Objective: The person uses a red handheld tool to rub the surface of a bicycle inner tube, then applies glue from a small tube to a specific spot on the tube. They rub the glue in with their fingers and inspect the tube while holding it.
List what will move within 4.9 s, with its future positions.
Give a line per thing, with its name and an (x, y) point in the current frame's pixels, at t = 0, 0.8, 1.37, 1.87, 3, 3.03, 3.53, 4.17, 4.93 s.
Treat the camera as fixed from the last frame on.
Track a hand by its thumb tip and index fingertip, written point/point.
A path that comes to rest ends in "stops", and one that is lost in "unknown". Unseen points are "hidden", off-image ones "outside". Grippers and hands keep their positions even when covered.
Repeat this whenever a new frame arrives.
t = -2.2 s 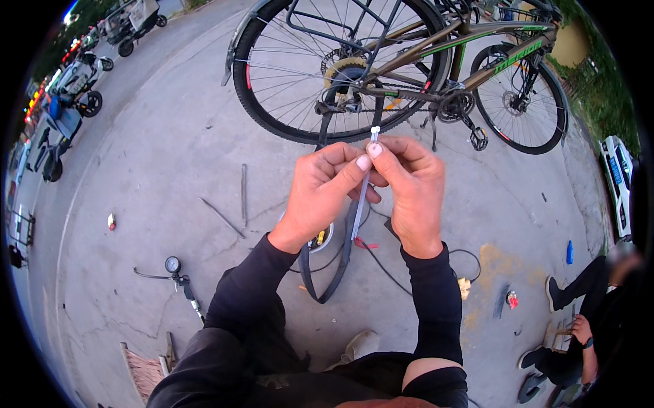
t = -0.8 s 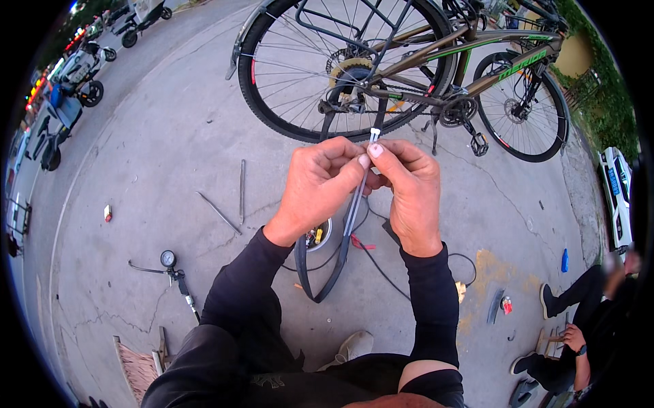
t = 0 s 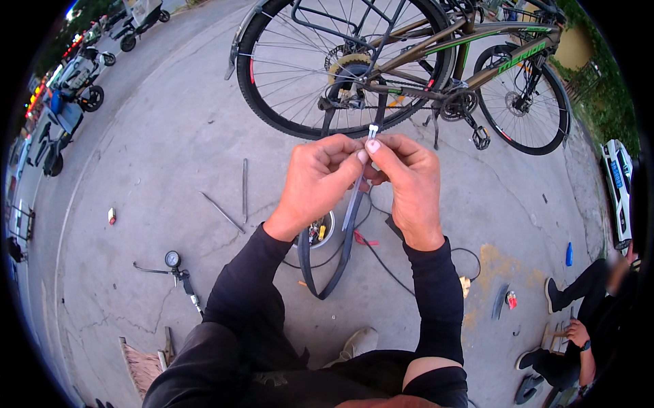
thin silver glue tube with white cap: (359, 180) (385, 170) (364, 163) (363, 164) (344, 140) (335, 142) (325, 144) (429, 154) (382, 192)
left hand: (364, 151)/(372, 155) (378, 169)/(380, 170) (371, 160)/(377, 162) (365, 161)/(369, 169) (317, 154)/(312, 151) (314, 154)/(310, 151) (319, 158)/(325, 164) (366, 182)/(363, 167) (388, 185)/(388, 194)
right hand: (375, 145)/(366, 146) (392, 146)/(387, 143) (376, 153)/(369, 151) (378, 138)/(373, 137) (346, 120)/(340, 120) (343, 121)/(337, 121) (327, 125)/(325, 129) (443, 131)/(439, 131) (397, 174)/(392, 173)

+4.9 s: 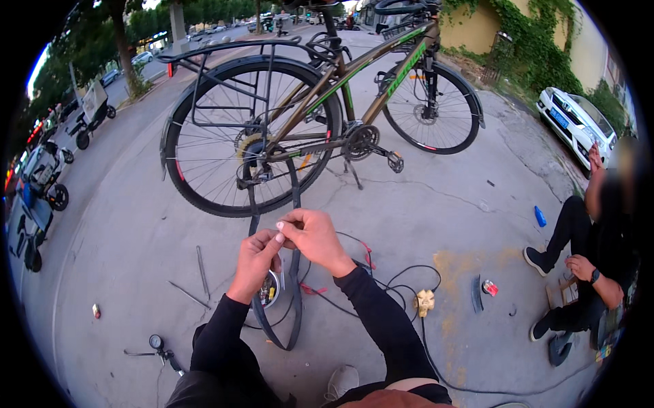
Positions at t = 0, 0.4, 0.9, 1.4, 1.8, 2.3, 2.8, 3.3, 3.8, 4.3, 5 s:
thin silver glue tube with white cap: (278, 241) (267, 233) (241, 221) (228, 221) (247, 230) (247, 236) (234, 233) (303, 227) (586, 243) hidden hidden
left hand: (280, 233)/(286, 241) (264, 243)/(272, 250) (233, 231)/(241, 236) (228, 234)/(238, 239) (247, 243)/(254, 249) (249, 247)/(257, 254) (241, 251)/(249, 252) (309, 388)/(307, 385) (192, 342)/(195, 345) unknown
right hand: (282, 223)/(282, 224) (268, 207)/(270, 209) (244, 206)/(242, 202) (227, 221)/(227, 226) (243, 212)/(244, 219) (239, 214)/(242, 219) (235, 219)/(232, 224) (305, 227)/(306, 231) (600, 228)/(567, 243) unknown

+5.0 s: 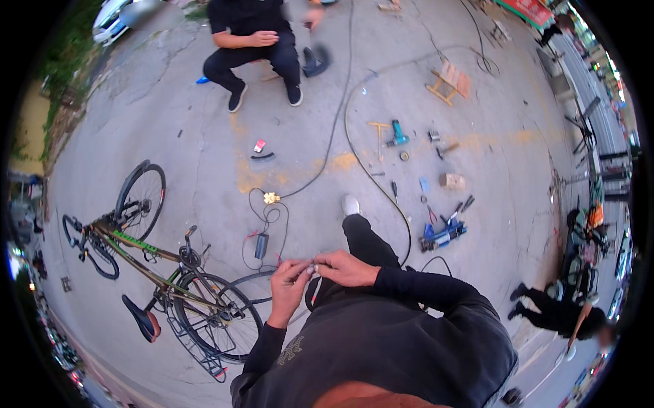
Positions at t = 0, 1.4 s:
thin silver glue tube with white cap: (312, 268) (370, 47)
left hand: (307, 270)/(308, 262) (364, 49)/(361, 52)
right hand: (315, 269)/(315, 269) (379, 49)/(381, 51)

